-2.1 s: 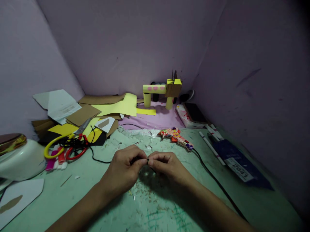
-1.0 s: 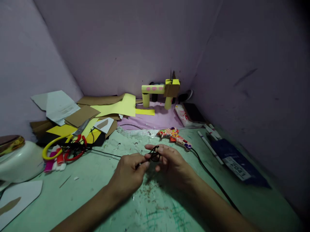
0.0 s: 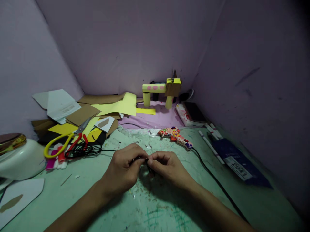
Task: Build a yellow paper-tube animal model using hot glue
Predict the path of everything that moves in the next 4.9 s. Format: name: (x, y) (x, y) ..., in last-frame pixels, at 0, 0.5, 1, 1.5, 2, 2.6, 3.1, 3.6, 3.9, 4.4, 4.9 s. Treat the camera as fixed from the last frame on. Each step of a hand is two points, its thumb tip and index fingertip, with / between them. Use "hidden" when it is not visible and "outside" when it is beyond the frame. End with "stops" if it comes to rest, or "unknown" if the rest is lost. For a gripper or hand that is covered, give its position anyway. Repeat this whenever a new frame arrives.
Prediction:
black cord: (148, 164) (149, 161) (152, 166) (152, 169) (153, 175) (150, 168) (145, 153) (146, 154) (146, 152) (142, 152) (149, 165)
left hand: (142, 158)/(148, 162) (140, 153)/(146, 146) (145, 161)/(151, 157) (146, 165)/(153, 167) (150, 172)/(158, 173) (147, 159)/(145, 164) (147, 152)/(141, 154) (148, 150)/(142, 154) (145, 149)/(141, 153) (140, 148)/(136, 152) (143, 159)/(145, 167)
right hand: (145, 162)/(147, 166) (148, 160)/(151, 164) (151, 160)/(151, 165) (150, 166)/(151, 170) (151, 176)/(153, 177) (154, 157)/(147, 168) (144, 171)/(146, 151) (149, 157)/(152, 156) (153, 154)/(154, 155) (161, 152)/(158, 145) (150, 158)/(140, 158)

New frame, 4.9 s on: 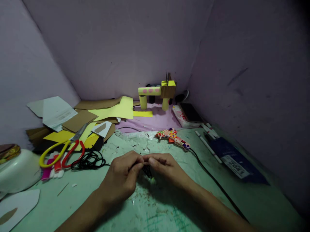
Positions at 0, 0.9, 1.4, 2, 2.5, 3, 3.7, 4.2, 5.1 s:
black cord: (147, 169) (151, 169) (150, 168) (151, 169) (153, 165) (151, 166) (152, 155) (150, 162) (151, 168)
left hand: (140, 163)/(143, 172) (143, 162)/(145, 160) (143, 162)/(143, 166) (143, 163)/(150, 167) (146, 169)/(153, 176) (142, 161)/(148, 161) (115, 145)/(118, 145) (144, 161)/(147, 148) (147, 167)/(149, 172)
right hand: (147, 162)/(138, 162) (148, 162)/(147, 166) (146, 163)/(146, 164) (148, 158)/(147, 166) (149, 155)/(151, 163) (147, 157)/(147, 166) (154, 148)/(152, 154) (149, 154)/(148, 163) (147, 157)/(146, 164)

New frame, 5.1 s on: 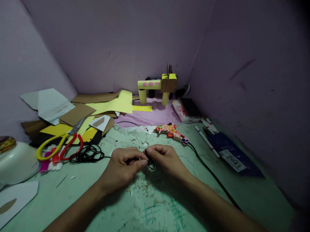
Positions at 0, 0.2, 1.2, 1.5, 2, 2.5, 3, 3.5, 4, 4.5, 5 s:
black cord: (150, 161) (148, 162) (145, 168) (147, 160) (142, 149) (140, 149) (149, 168) (152, 174) (151, 157) (149, 159) (149, 160)
left hand: (145, 160)/(147, 165) (143, 156)/(144, 158) (142, 158)/(149, 160) (137, 153)/(139, 158) (136, 148)/(134, 153) (132, 146)/(130, 152) (141, 161)/(143, 171) (143, 164)/(148, 170) (141, 152)/(143, 156) (149, 153)/(143, 161) (149, 152)/(143, 161)
right hand: (146, 150)/(144, 157) (145, 152)/(143, 160) (145, 160)/(144, 166) (148, 153)/(140, 162) (145, 152)/(148, 148) (146, 151)/(150, 153) (153, 147)/(145, 151) (146, 168)/(145, 174) (149, 153)/(147, 156) (147, 153)/(145, 158) (146, 154)/(143, 159)

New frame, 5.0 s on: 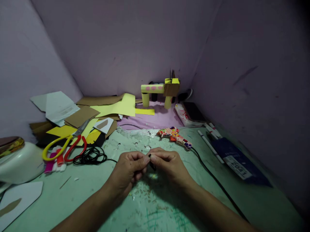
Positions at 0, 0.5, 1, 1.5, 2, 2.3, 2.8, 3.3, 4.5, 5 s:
black cord: (152, 164) (155, 158) (160, 151) (162, 151) (162, 158) (161, 161) (160, 157) (169, 154) (149, 171) (149, 170)
left hand: (152, 156)/(145, 165) (152, 154)/(151, 157) (157, 161)/(152, 165) (157, 165)/(156, 166) (153, 169)/(155, 172) (151, 167)/(153, 170) (147, 163)/(152, 164) (145, 162)/(148, 167) (143, 161)/(146, 166) (143, 160)/(147, 165)
right hand: (150, 158)/(146, 163) (155, 149)/(152, 152) (164, 143)/(164, 144) (163, 141)/(163, 144) (162, 141)/(161, 145) (158, 144)/(158, 148) (158, 145)/(157, 149) (169, 137)/(169, 141) (147, 159)/(148, 166) (149, 161)/(146, 169)

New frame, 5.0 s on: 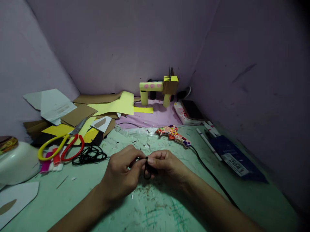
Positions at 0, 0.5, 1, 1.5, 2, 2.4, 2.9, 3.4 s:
black cord: (148, 168) (152, 171) (154, 183) (152, 171) (142, 151) (146, 154) (146, 155) (149, 153)
left hand: (141, 159)/(145, 164) (146, 163)/(150, 161) (150, 174)/(155, 174) (148, 164)/(147, 170) (139, 148)/(135, 148) (139, 151)/(139, 154) (138, 150)/(138, 154) (140, 152)/(139, 156)
right hand: (147, 159)/(144, 167) (149, 163)/(150, 167) (148, 175)/(151, 179) (149, 163)/(148, 173) (156, 143)/(151, 144) (151, 159)/(149, 157) (154, 159)/(147, 160) (158, 153)/(160, 153)

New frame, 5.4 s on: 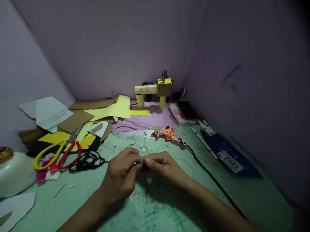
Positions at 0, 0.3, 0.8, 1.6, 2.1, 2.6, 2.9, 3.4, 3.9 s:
black cord: (143, 165) (149, 176) (151, 167) (150, 165) (147, 169) (148, 171) (149, 163) (147, 169) (145, 171)
left hand: (139, 162)/(144, 168) (138, 163)/(144, 170) (139, 157)/(144, 156) (144, 162)/(142, 164) (147, 165)/(140, 166) (150, 159)/(143, 168) (142, 158)/(139, 157) (141, 159)/(144, 163) (140, 159)/(142, 163)
right hand: (143, 160)/(139, 171) (143, 168)/(141, 174) (147, 160)/(148, 162) (145, 158)/(145, 160) (144, 163)/(141, 163) (142, 162)/(144, 165) (146, 156)/(147, 159) (143, 161)/(144, 163) (142, 163)/(143, 166)

